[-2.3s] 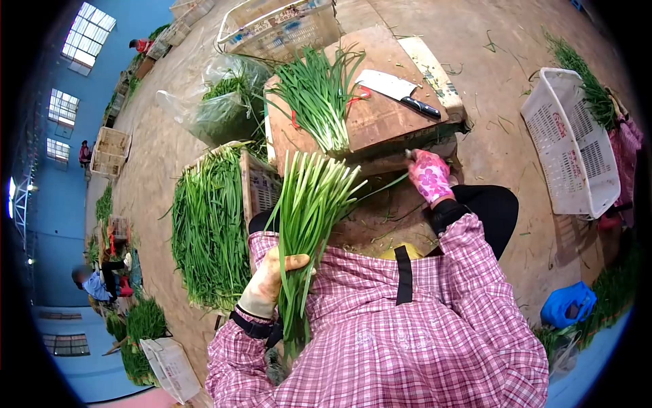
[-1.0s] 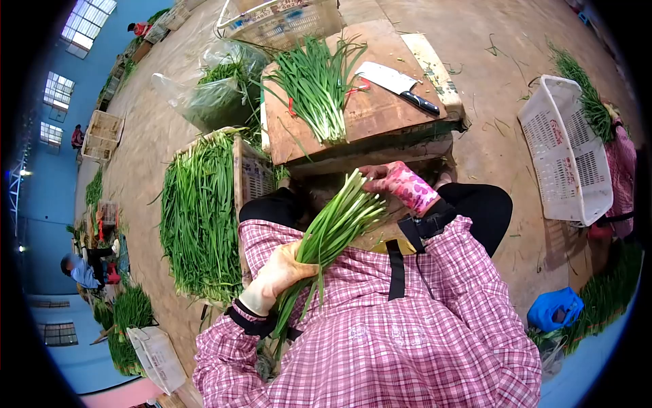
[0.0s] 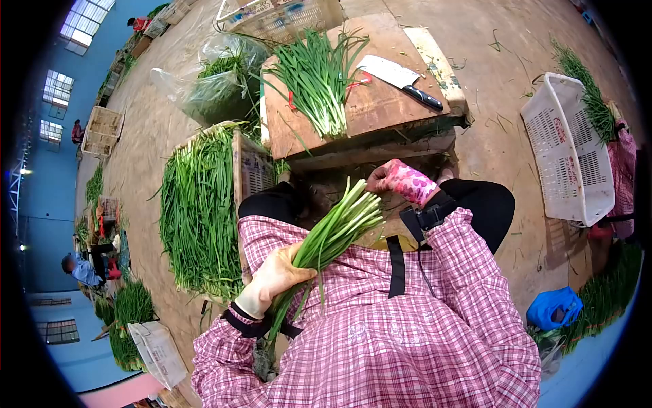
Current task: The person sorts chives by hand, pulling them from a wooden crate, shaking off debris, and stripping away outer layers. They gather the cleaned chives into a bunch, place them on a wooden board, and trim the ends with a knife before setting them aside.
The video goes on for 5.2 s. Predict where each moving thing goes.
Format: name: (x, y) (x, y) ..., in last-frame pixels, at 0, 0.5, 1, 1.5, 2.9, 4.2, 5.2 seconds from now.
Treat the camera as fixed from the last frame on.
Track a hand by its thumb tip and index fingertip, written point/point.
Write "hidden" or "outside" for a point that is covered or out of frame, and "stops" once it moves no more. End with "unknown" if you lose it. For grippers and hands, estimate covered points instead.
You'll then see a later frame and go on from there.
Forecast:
bunch of green chives: (322, 241) (321, 240) (298, 221) (343, 183) (458, 138) (510, 141) (560, 130)
left hand: (318, 271)/(322, 247) (317, 272)/(321, 250) (300, 258)/(303, 242) (348, 227)/(355, 206) (291, 201)/(334, 210) (333, 182)/(342, 181) (307, 200)/(307, 196)
right hand: (370, 188)/(368, 187) (367, 191)/(361, 188) (381, 200)/(383, 183) (456, 104)/(414, 95) (575, 66)/(563, 55) (600, 84)/(590, 68) (624, 102)/(622, 96)

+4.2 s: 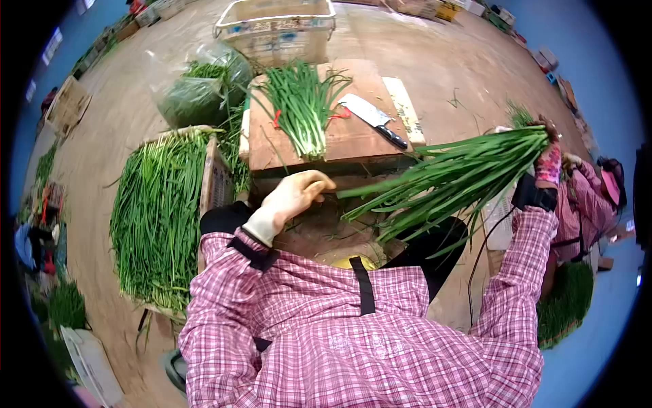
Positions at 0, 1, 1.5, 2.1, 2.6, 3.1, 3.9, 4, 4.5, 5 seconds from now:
bunch of green chives: (465, 173) (507, 166) (482, 140) (400, 143) (353, 153) (345, 154) (357, 144) (356, 136) (334, 146) (339, 148)
left hand: (325, 186)/(330, 188) (275, 214)/(275, 211) (418, 156)/(466, 196) (408, 183)/(412, 182) (359, 178)/(371, 177) (357, 192)/(361, 184) (370, 175)/(360, 159) (358, 158)/(351, 141) (346, 169)/(361, 171) (352, 174)/(366, 171)
right hand: (545, 125)/(538, 115) (567, 138)/(566, 135) (455, 188)/(437, 160) (400, 247)/(389, 220) (356, 199)/(350, 207) (361, 165)/(362, 160) (355, 205)/(352, 200) (358, 190)/(353, 188) (362, 185)/(365, 176) (370, 190)/(368, 182)

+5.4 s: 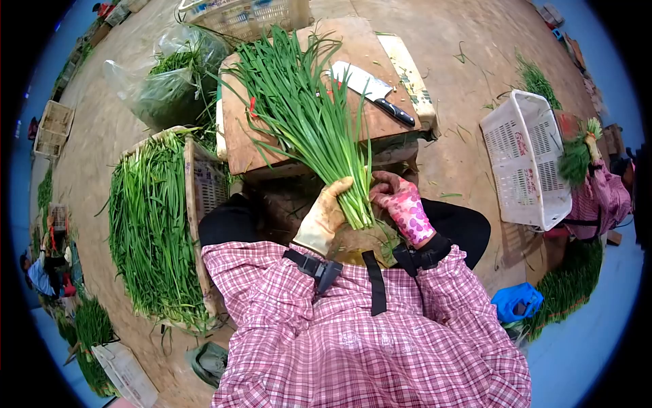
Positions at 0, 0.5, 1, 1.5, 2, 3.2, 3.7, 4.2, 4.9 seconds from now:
bunch of green chives: (330, 145) (331, 144) (330, 149) (332, 149) (333, 149) (354, 142) (348, 158) (361, 161) (370, 167)
left hand: (351, 180)/(363, 172) (356, 185)/(367, 171) (356, 187)/(363, 174) (356, 185)/(361, 173) (354, 186)/(365, 173) (361, 203)/(352, 172) (357, 221)/(357, 200) (359, 235)/(360, 213) (367, 241)/(369, 218)
right hand: (373, 195)/(373, 175) (372, 185)/(377, 169) (395, 193)/(392, 181) (374, 217)/(374, 208) (370, 197)/(369, 197) (356, 201)/(352, 202) (401, 165)/(397, 165) (430, 90)/(426, 87) (479, 85)/(467, 76)

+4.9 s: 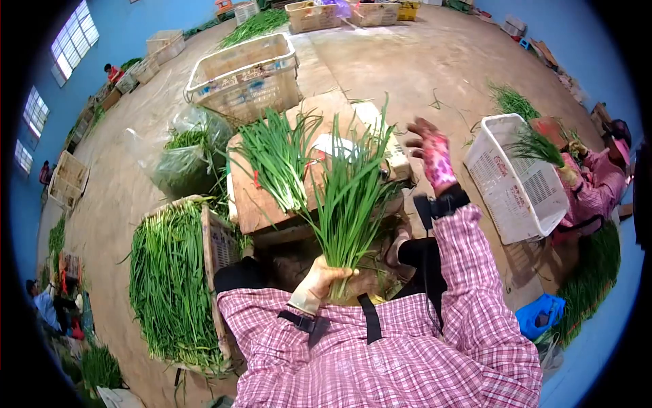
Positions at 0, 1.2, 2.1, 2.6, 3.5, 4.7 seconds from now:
bunch of green chives: (346, 212) (333, 216) (321, 210) (310, 214) (282, 99) (288, 145)
left hand: (351, 272)/(352, 254) (342, 260)/(346, 246) (343, 261)/(347, 244) (331, 247)/(340, 236) (299, 121)/(301, 121) (306, 169)/(310, 164)
right hand: (417, 126)/(409, 122) (442, 99)/(441, 94) outside (295, 165)/(285, 158) (299, 166)/(304, 167) (308, 199)/(311, 200)

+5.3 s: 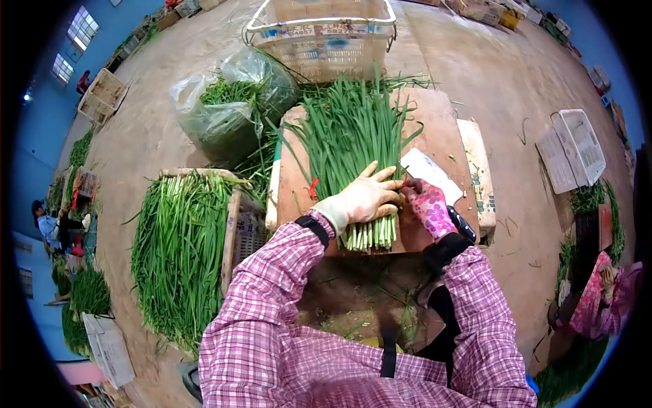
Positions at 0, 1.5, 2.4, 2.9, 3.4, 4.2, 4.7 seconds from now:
bunch of green chives: hidden hidden (177, 219) (163, 220) (163, 242) (152, 195) (245, 337)
left hand: (395, 210)/(399, 200) (174, 194)/(159, 191) (174, 196)/(155, 180) (164, 200)/(143, 181) (168, 225)/(171, 210) (121, 266)/(114, 255) (93, 215)/(81, 240)
right hand: (405, 189)/(409, 185) (277, 265)/(276, 264) (234, 254)/(232, 249) (166, 207)/(180, 186) (166, 211)/(166, 198) (153, 83)/(154, 73) unknown

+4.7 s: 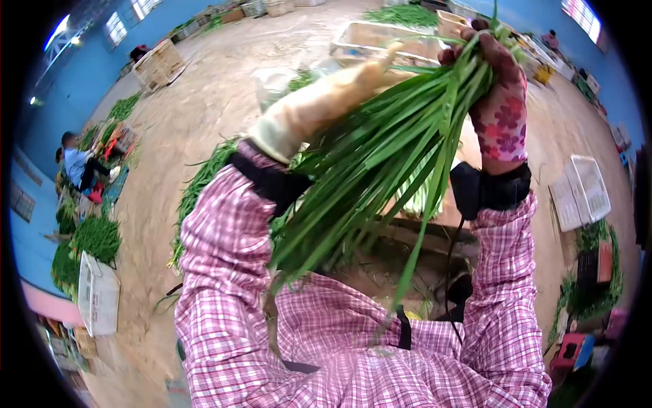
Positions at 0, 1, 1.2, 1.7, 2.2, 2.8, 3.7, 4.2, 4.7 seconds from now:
bunch of green chives: (392, 153) (291, 170) (279, 188) (278, 194) (220, 185) (208, 163) (263, 203) (438, 160) (531, 210)
left hand: (343, 59)/(394, 50) (236, 113)/(244, 107) (219, 139)/(224, 131) (209, 151)/(215, 144) (167, 175)/(169, 172) (143, 123)/(148, 111) (284, 192)/(287, 188) (301, 242)/(311, 149) (488, 108)/(526, 128)
right hand: (494, 44)/(473, 26) (410, 252)/(401, 239) (405, 257)/(399, 249) (395, 246)/(391, 241) (587, 141)/(580, 138) (478, 141)/(467, 129) (337, 185)/(339, 172) (516, 85)/(494, 71) (605, 149)/(581, 122)

